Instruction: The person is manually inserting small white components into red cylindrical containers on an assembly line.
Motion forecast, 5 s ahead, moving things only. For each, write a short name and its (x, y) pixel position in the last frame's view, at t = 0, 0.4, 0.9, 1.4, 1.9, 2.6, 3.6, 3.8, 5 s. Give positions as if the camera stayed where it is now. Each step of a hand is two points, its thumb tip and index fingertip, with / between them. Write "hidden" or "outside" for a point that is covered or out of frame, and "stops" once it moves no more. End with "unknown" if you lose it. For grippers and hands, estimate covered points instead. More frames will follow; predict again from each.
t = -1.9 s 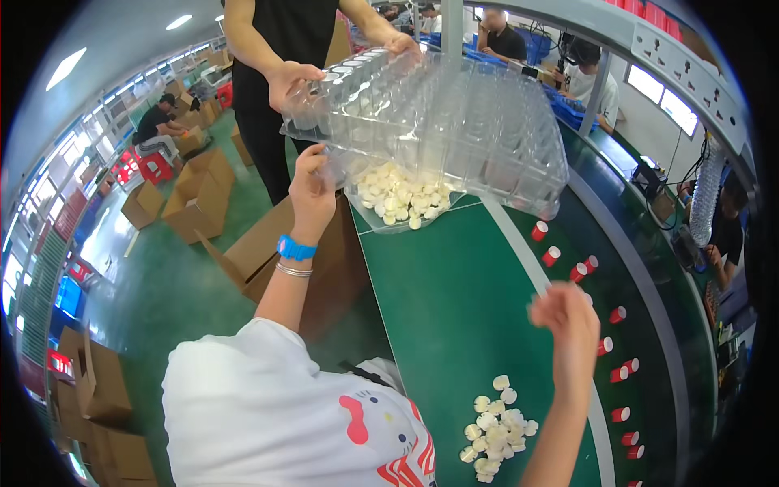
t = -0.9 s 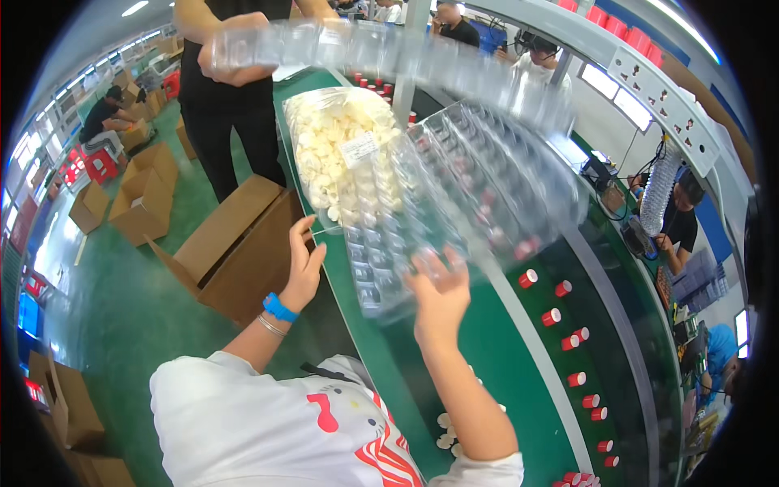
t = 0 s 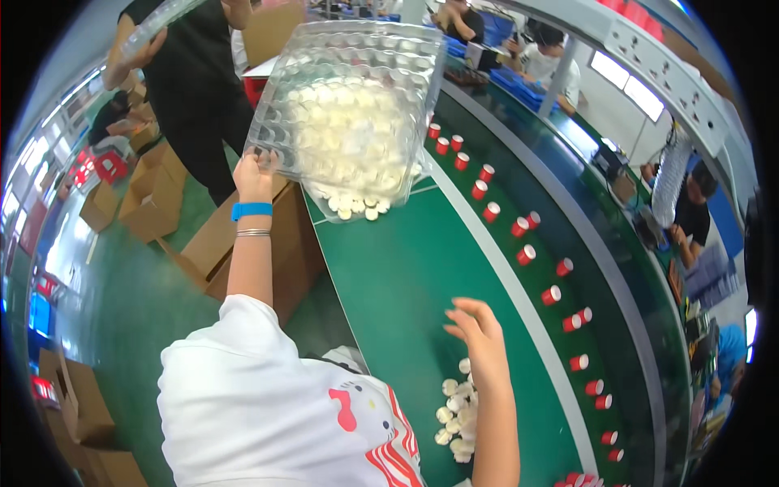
clear plastic tray: (347, 110) (304, 73) (324, 83) (365, 95) stops
red cylindrical container: hidden hidden (593, 359) (593, 359) (593, 353) (591, 346) (582, 395) (583, 396) hidden
small white disc component: hidden hidden hidden (501, 402) (538, 407) (536, 402) (566, 409) (568, 409) hidden
left hand: (256, 153)/(255, 146) (250, 114)/(245, 110) (275, 117)/(257, 105) (359, 109)/(335, 82) (584, 351)/(600, 335) (574, 360)/(586, 349) (564, 407)/(575, 404) (564, 408)/(574, 407) (575, 314)/(573, 302)
right hand: (458, 314)/(454, 306) (502, 347)/(492, 346) (538, 379)/(528, 375) (501, 409)/(507, 398) (547, 411)/(551, 408) (532, 411)/(539, 399) (571, 410)/(567, 413) (572, 407)/(568, 408) (513, 371)/(522, 361)

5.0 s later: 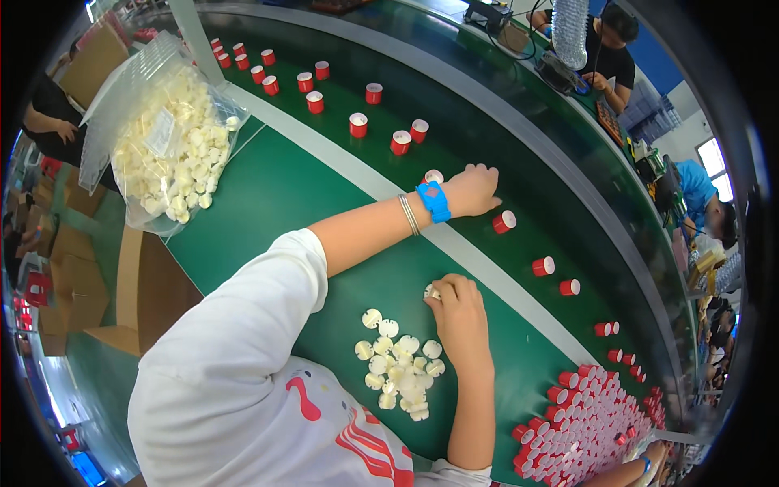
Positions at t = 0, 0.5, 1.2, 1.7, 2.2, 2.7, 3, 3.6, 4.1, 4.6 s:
red cylindrical container: hidden hidden hidden hidden (593, 358) (568, 334) (561, 335) (556, 338) (571, 287) (562, 270)
small white disc component: (432, 293) (491, 309) (523, 329) (543, 362) (560, 358) (533, 326) (527, 327) hidden hidden hidden
small white disc component: hidden hidden hidden hidden hidden hidden hidden hidden (457, 341) (501, 355)
left hand: (492, 201)/(485, 187) (495, 166)/(490, 158) (511, 189)/(510, 181) (546, 388)/(559, 387) (549, 333)/(557, 321) (522, 334)/(543, 321) (521, 333)/(537, 324) (519, 332)/(540, 327) (543, 276)/(555, 263) (560, 386)/(570, 366)
right hand: (433, 301)/(439, 287) (498, 315)/(499, 308) (522, 332)/(529, 321) (532, 371)/(548, 367) (557, 366)/(569, 364) (540, 334)/(539, 330) (532, 329)/(531, 332) (524, 332)/(527, 341) (444, 347)/(456, 338) (500, 363)/(512, 350)

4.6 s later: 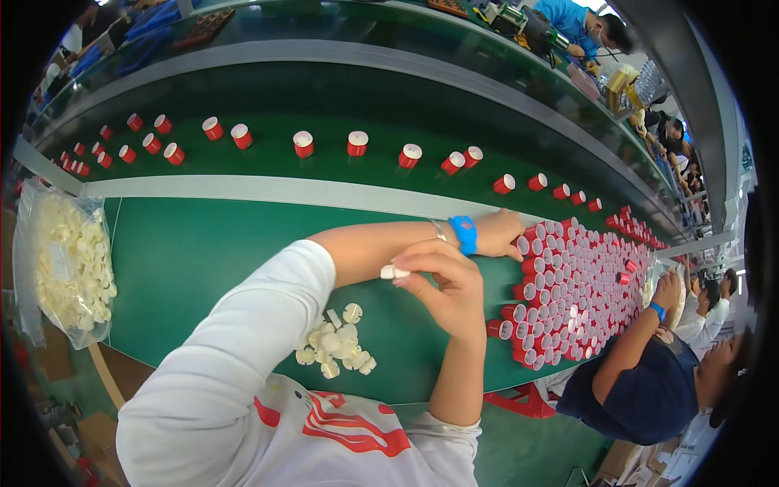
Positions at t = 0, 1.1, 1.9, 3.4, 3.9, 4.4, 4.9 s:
red cylindrical container: (520, 245) (428, 221) (431, 228) (289, 101) stops
red cylindrical container: hidden hidden hidden hidden (435, 215) (434, 225) (432, 239)
small white disc component: (394, 272) (441, 226) (439, 233) hidden hidden hidden hidden
small white disc component: hidden hidden hidden (409, 305) (464, 223) (439, 228) hidden
left hand: (516, 265)/(515, 240) (431, 236)/(449, 219) (432, 239)/(453, 224) (498, 328)/(506, 328) (436, 234)/(448, 211) (433, 237)/(446, 218) (428, 245)/(446, 232)
right hand: (402, 280)/(400, 261) (449, 229)/(451, 231) (443, 225)/(446, 231) (409, 322)/(416, 302) (465, 229)/(470, 224) (444, 226)/(452, 227) (438, 239)/(448, 238)

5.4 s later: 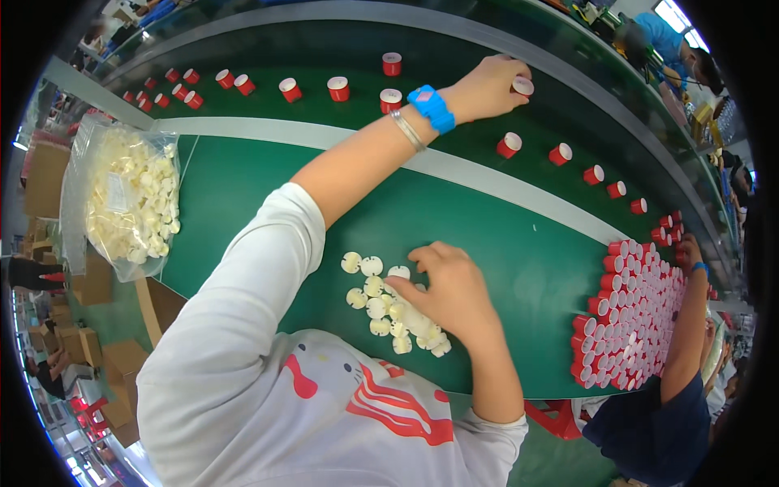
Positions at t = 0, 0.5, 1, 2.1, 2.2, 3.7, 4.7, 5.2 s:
red cylindrical container: (521, 88) (463, 75) (405, 70) stops
red cylindrical container: hidden hidden hidden (553, 215) (554, 217) (450, 71) stops
red cylindrical container: hidden hidden hidden hidden hidden hidden (603, 229) (551, 214)
small white disc component: (399, 274) (452, 263) (472, 299) (547, 222) (546, 224) hidden hidden hidden
small white disc component: hidden hidden hidden hidden hidden (474, 236) (554, 258) (554, 220)
left hand: (526, 96)/(526, 79) (536, 124)/(540, 104) (588, 305)/(595, 306) (536, 234)/(549, 217) (537, 233)/(548, 218) (548, 111)/(547, 93) (600, 243)/(607, 214) (537, 234)/(555, 212)
right hand: (407, 278)/(419, 260) (456, 265)/(462, 252) (469, 316)/(485, 300) (550, 225)/(548, 229) (549, 224)/(547, 229) (471, 248)/(475, 237) (549, 269)/(569, 255) (563, 228)/(562, 224)

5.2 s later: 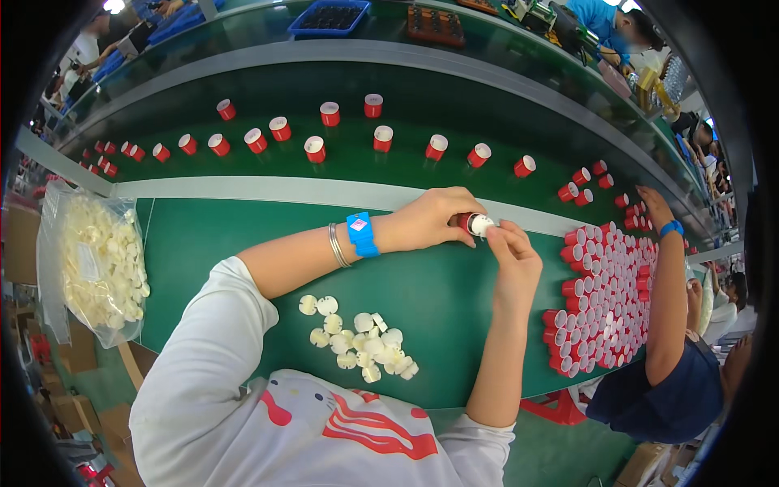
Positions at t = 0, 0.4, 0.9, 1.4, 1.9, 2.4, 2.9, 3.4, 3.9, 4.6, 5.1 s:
red cylindrical container: (470, 223) (473, 227) (465, 248) (424, 170) (380, 101) stops
red cylindrical container: (567, 191) (567, 191) (567, 191) (567, 191) (567, 191) (542, 185) (486, 226) (479, 213) (482, 228) (475, 240) (478, 201)
small white disc component: hidden hidden hidden (322, 304) (461, 264) (489, 257) (498, 229) (502, 231) (491, 229) (480, 239) hidden
left hand: (467, 243)/(482, 217) (471, 238)/(485, 221) (464, 249)/(484, 236) (407, 97)/(403, 92) (537, 189)/(540, 157) (545, 198)/(549, 184) (478, 240)/(495, 218) (482, 225)/(489, 210) (475, 240)/(492, 221) (474, 242)/(491, 232) (471, 203)/(485, 188)
right hand: (492, 232)/(492, 227) (482, 225)/(481, 228) (473, 239)/(477, 242) (337, 303)/(331, 288) (460, 275)/(463, 253) (491, 266)/(500, 254) (506, 236)/(505, 233) (512, 236)/(508, 232) (499, 234)/(497, 231) (486, 230)/(486, 231) (474, 227)/(481, 223)

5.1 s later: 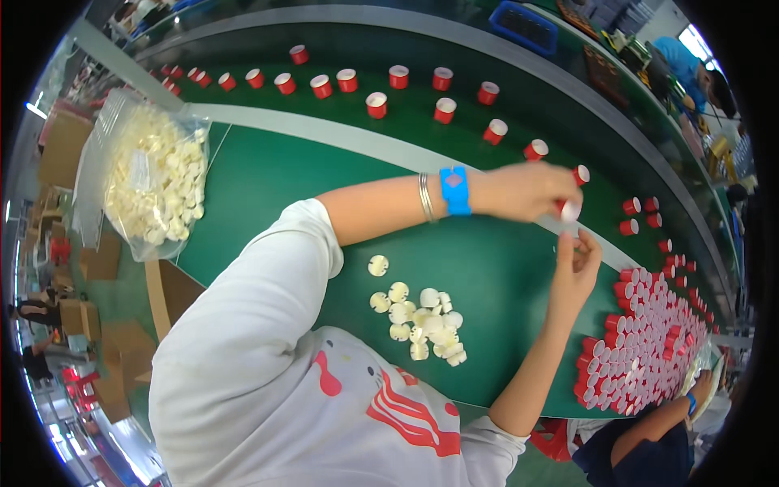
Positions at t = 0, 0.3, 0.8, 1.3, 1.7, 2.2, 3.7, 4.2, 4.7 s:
red cylindrical container: (566, 211) (520, 77) (531, 98) (541, 117) (541, 117) (541, 117) (541, 117) hidden hidden
red cylindrical container: (628, 226) (628, 226) (628, 226) (628, 226) (611, 222) (562, 224) (587, 167) (579, 155) (569, 142)
small white disc component: (379, 264) (379, 264) (477, 234) (574, 245) (588, 248) (573, 235) hidden hidden hidden
left hand: (555, 212)/(571, 201) (526, 97)/(524, 71) (533, 113)/(529, 106) (620, 221)/(632, 217) (613, 227)/(609, 219) (557, 244)/(575, 223) (583, 176)/(589, 163) (582, 147)/(587, 119) (571, 145)/(578, 127)
right hand: (553, 234)/(559, 233) (377, 278)/(382, 255) (483, 248)/(484, 229) (563, 257)/(577, 256) (583, 253)/(594, 251) (582, 247)/(580, 241) (593, 240)/(583, 243) (556, 240)/(549, 239) (403, 290)/(403, 283)

